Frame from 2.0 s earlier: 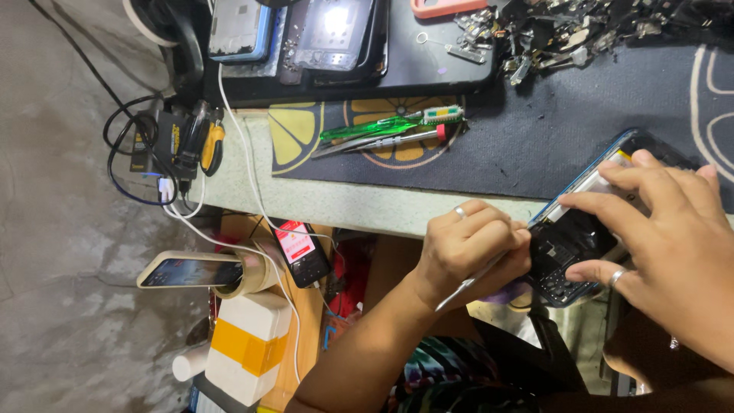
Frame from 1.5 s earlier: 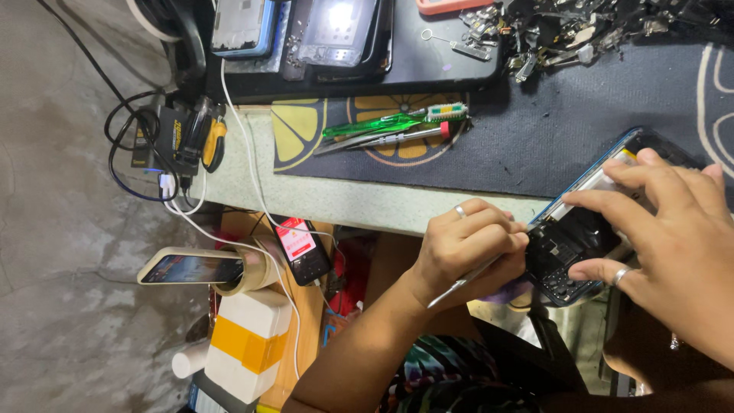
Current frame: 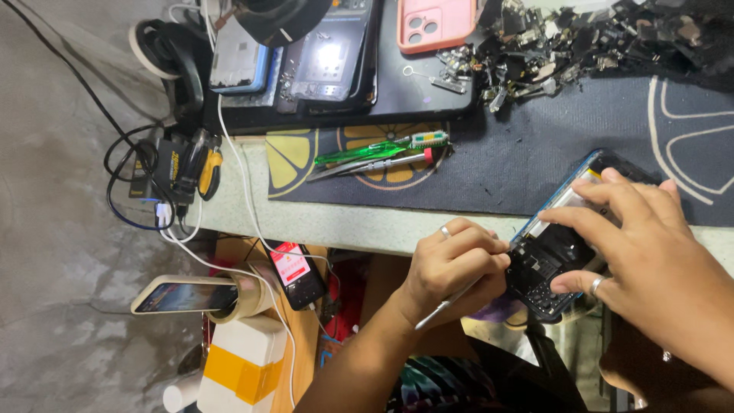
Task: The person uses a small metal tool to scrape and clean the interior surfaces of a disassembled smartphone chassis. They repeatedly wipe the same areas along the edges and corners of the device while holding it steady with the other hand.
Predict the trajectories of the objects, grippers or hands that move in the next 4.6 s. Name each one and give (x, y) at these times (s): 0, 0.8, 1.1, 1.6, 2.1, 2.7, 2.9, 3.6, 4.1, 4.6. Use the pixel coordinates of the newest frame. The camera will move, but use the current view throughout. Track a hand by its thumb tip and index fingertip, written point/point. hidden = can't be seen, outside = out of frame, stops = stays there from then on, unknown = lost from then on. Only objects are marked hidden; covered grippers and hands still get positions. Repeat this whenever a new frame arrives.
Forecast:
disassembled smartphone chassis: (571, 235) (571, 235) (560, 246) (568, 266) (562, 259) (566, 258) (564, 257) (569, 255) (569, 260) (582, 259)
thin metal scraping tool: (459, 294) (441, 293) (419, 364) (332, 316) (317, 308) (309, 297) (312, 298) (301, 309) (299, 306) (273, 336)
left hand: (503, 264)/(499, 263) (501, 265)/(489, 259) (473, 355)/(455, 350) (337, 323)/(337, 315) (320, 308)/(310, 287) (315, 305)/(307, 283) (326, 302)/(309, 282) (302, 317)/(301, 297) (301, 313)/(300, 296) (282, 312)/(302, 294)
right hand: (554, 285)/(551, 215) (549, 277)/(553, 216) (520, 264)/(516, 244) (536, 229)/(544, 234) (541, 217)/(547, 225) (541, 226)/(545, 222) (538, 222)/(549, 229) (544, 217)/(556, 228) (541, 223)/(546, 223) (566, 211)/(569, 218)

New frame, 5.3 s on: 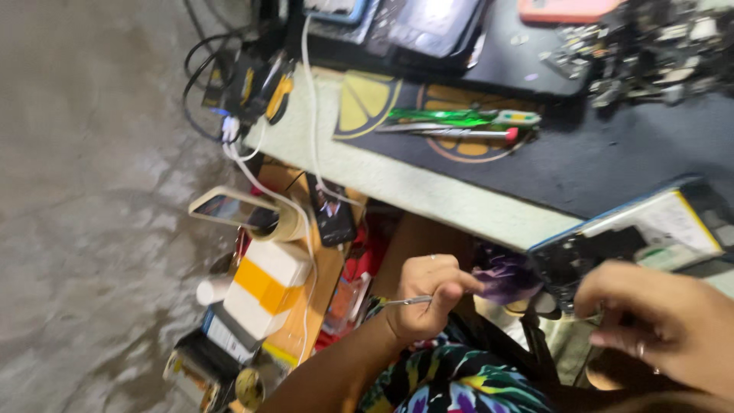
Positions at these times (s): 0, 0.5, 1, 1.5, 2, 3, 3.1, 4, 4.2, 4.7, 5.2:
thin metal scraping tool: (415, 301) (508, 275) (509, 302) (508, 308) (514, 304) (512, 313) (510, 315) (527, 295) (514, 288) (521, 278) (509, 289)
left hand: (461, 286)/(476, 288) (559, 264)/(573, 247) (553, 280)/(563, 270) (554, 284)/(558, 276) (555, 278)/(558, 271) (554, 282)/(556, 274) (553, 286)/(557, 277) (564, 263)/(571, 254) (559, 266)/(566, 259) (568, 253)/(572, 247) (559, 263)/(563, 261)
right hand: (593, 340)/(587, 316) (562, 317)/(611, 231) (590, 327)/(602, 239) (591, 329)/(599, 241) (591, 327)/(596, 240) (584, 321)/(599, 239) (581, 321)/(599, 240) (594, 324)/(597, 236) stops

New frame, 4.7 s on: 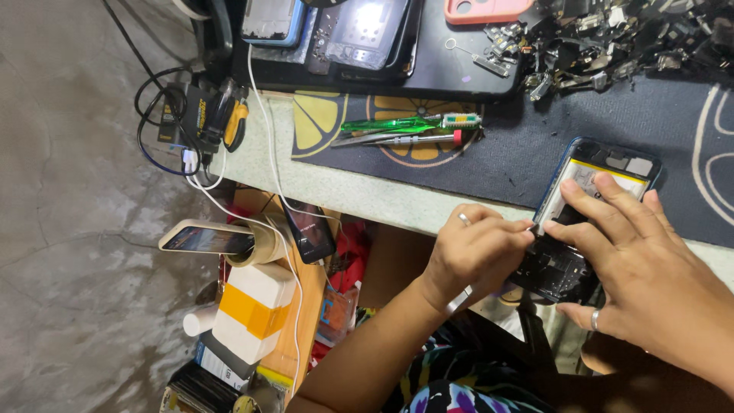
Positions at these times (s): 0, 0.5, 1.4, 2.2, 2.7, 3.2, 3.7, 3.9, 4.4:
thin metal scraping tool: (484, 275) (474, 288) (477, 284) (484, 280) (488, 282) (480, 287) (477, 280) (484, 286) (479, 279)
left hand: (525, 245)/(526, 240) (518, 256)/(520, 254) (524, 249)/(518, 251) (525, 247)/(523, 246) (527, 246)/(527, 243) (522, 253)/(524, 250) (521, 253)/(523, 250) (525, 253)/(528, 246) (522, 246)/(520, 249)

